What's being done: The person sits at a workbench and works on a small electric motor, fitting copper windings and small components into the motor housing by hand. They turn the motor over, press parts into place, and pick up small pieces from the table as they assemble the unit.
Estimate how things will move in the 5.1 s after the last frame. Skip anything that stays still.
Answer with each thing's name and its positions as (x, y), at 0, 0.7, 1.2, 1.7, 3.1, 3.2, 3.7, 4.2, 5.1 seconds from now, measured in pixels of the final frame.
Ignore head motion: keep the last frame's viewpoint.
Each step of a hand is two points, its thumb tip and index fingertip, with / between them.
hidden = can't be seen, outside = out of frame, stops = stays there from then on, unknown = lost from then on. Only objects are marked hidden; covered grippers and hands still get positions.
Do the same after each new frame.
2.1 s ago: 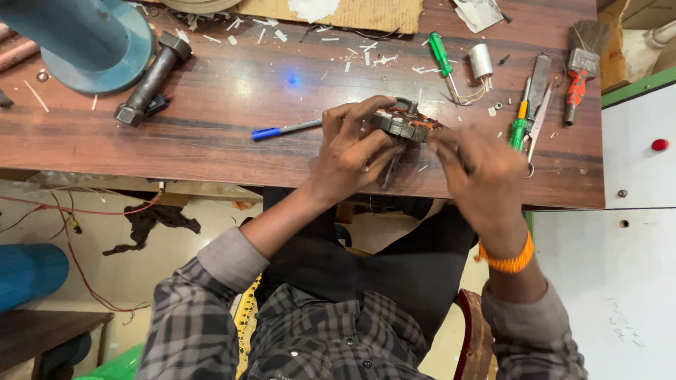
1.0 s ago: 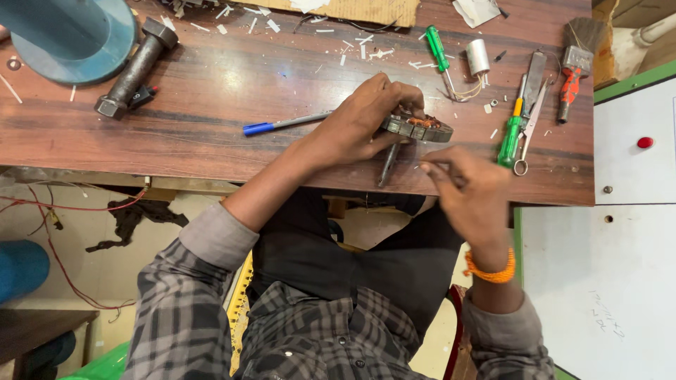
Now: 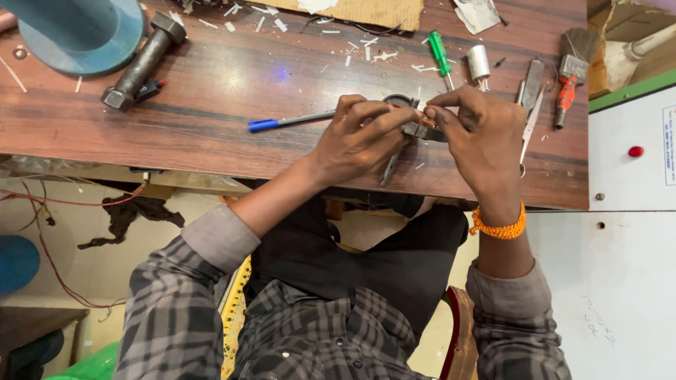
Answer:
left hand: (411, 141)/(398, 138) (419, 139)/(425, 118) (402, 147)/(425, 131) (419, 157)/(409, 146) (413, 146)/(423, 123) (413, 151)/(434, 137) (422, 150)/(416, 142) (418, 143)/(410, 135) (424, 158)/(433, 151)
right hand: (434, 107)/(440, 102) (474, 125)/(478, 123) (413, 177)/(412, 172) (438, 190)/(441, 179) (422, 170)/(422, 164) (417, 174)/(414, 168) (443, 170)/(449, 164) (432, 98)/(435, 93) (414, 171)/(416, 166)

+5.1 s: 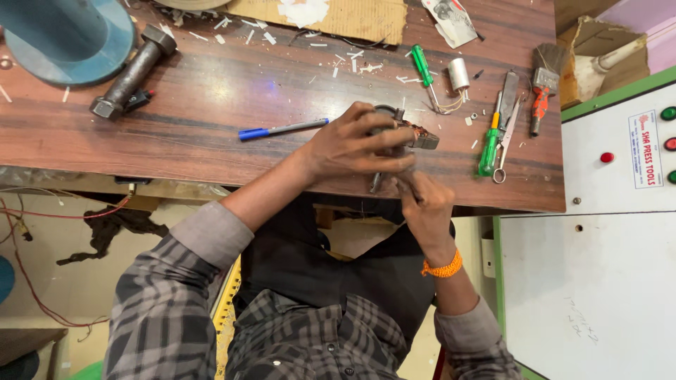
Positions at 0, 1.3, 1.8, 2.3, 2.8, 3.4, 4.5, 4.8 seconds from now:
motor stator with copper windings and shaft: (412, 135) (408, 136) (410, 142) (403, 131) (388, 125) (404, 136) (393, 133) (394, 132)
left hand: (410, 165)/(417, 159) (408, 154)/(404, 147) (410, 149)/(424, 125) (410, 162)/(422, 151) (392, 157)/(386, 151) (403, 153)/(427, 133) (389, 162)/(381, 160) (389, 153)/(380, 153)
right hand: (400, 179)/(402, 174) (419, 109)/(422, 104) (432, 171)/(437, 166) (399, 184)/(401, 179) (414, 141)/(424, 136) (444, 121)/(449, 121) (427, 175)/(432, 167) (419, 111)/(422, 107)

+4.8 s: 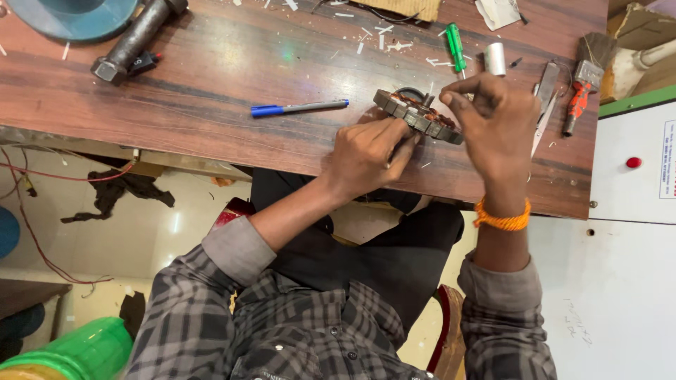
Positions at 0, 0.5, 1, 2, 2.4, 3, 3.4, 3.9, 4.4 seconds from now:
motor stator with copper windings and shaft: (418, 117) (438, 132) (436, 130) (417, 117) (418, 118) (434, 134) (434, 133) (420, 120) (409, 116)
left hand: (411, 139)/(402, 138) (424, 142)/(457, 120) (418, 136)/(446, 113) (410, 148)/(404, 142) (406, 139)/(395, 140) (420, 133)/(460, 112) (418, 138)/(444, 122) (418, 172)/(414, 150) (399, 142)/(386, 145)
right hand: (448, 95)/(452, 91) (481, 133)/(481, 131) (439, 159)/(442, 157) (448, 162)/(448, 154) (443, 99)/(446, 93) (455, 159)/(458, 156) (433, 166)/(439, 162) (411, 180)/(417, 178) (445, 129)/(451, 123)

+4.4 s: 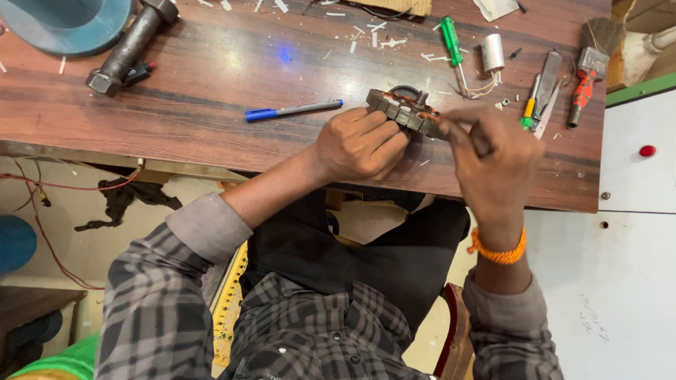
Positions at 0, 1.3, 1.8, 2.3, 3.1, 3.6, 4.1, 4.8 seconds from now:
motor stator with copper windings and shaft: (406, 114) (414, 118) (434, 133) (431, 130) (409, 116) (412, 117) (424, 128) (411, 116)
left hand: (398, 140)/(384, 144) (399, 137)/(387, 142) (429, 137)/(464, 104) (415, 139)/(447, 117) (396, 152)/(395, 143) (405, 138)/(393, 142) (416, 148)/(450, 106) (406, 157)/(407, 150)
right hand: (444, 126)/(450, 119) (441, 85)/(446, 81) (482, 131)/(482, 127) (447, 154)/(452, 149) (432, 186)/(436, 177) (429, 90)/(434, 86) (477, 130)/(476, 126) (434, 190)/(438, 178)

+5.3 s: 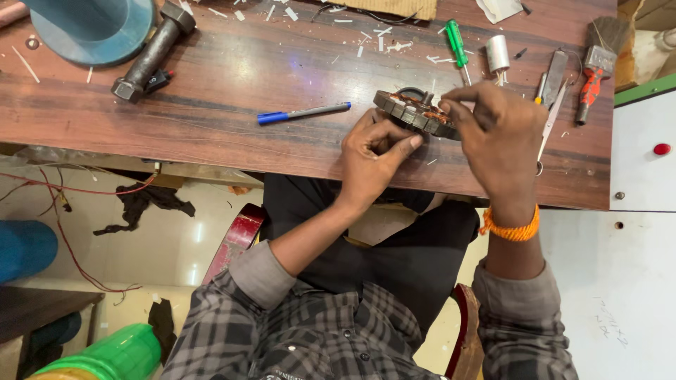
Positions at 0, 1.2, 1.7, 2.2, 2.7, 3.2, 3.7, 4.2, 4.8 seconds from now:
motor stator with copper windings and shaft: (415, 115) (433, 129) (419, 117) (422, 118) (436, 129) (422, 117) (419, 114) (426, 125) (432, 125)
left hand: (416, 140)/(408, 140) (422, 147)/(449, 127) (412, 152)/(408, 144) (418, 139)/(408, 135) (425, 139)/(459, 103) (422, 163)/(416, 150) (417, 144)/(409, 141) (436, 154)/(463, 125) (423, 161)/(440, 147)
right hand: (445, 104)/(455, 102) (423, 161)/(430, 158) (446, 180)/(452, 173) (444, 96)/(449, 93) (462, 159)/(465, 152) (427, 189)/(431, 182) (448, 102)/(455, 96) (487, 122)/(490, 121) (423, 170)/(429, 170)

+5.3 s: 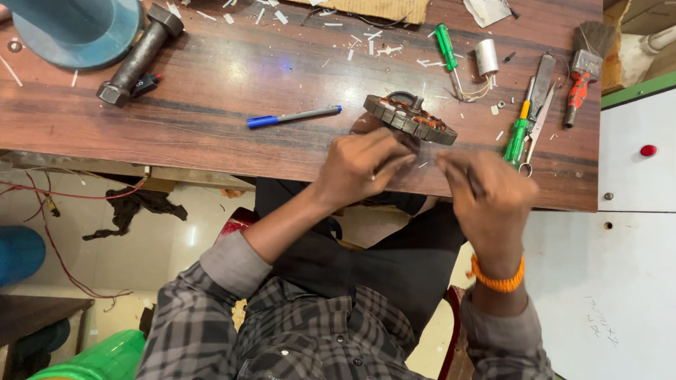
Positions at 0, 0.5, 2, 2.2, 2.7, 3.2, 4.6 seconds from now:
motor stator with copper windings and shaft: (410, 120) (415, 122) (410, 118) (416, 120) (421, 129) (428, 132) (417, 119)
left hand: (410, 161)/(405, 153) (417, 152)/(404, 147) (413, 146)/(404, 148) (416, 141)/(410, 147) (428, 145)/(465, 124) (424, 157)/(440, 124) (420, 142)/(412, 132)
right hand: (442, 158)/(451, 160) (447, 104)/(451, 103) (443, 111)/(448, 110) (443, 100)/(446, 96) (474, 142)/(475, 138) (452, 156)/(453, 152) (457, 109)/(459, 105)

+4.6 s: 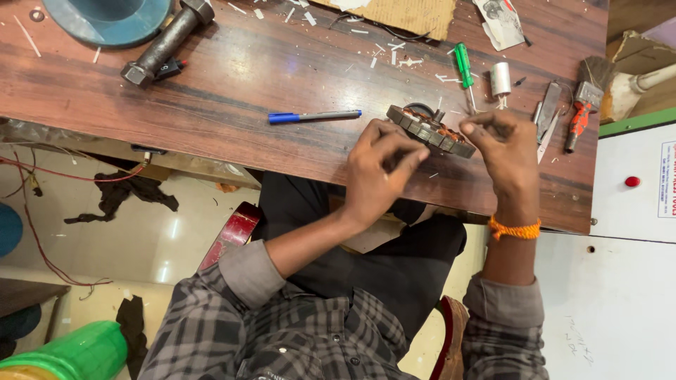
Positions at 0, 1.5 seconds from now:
left hand: (431, 153)/(424, 143) (425, 157)/(417, 156)

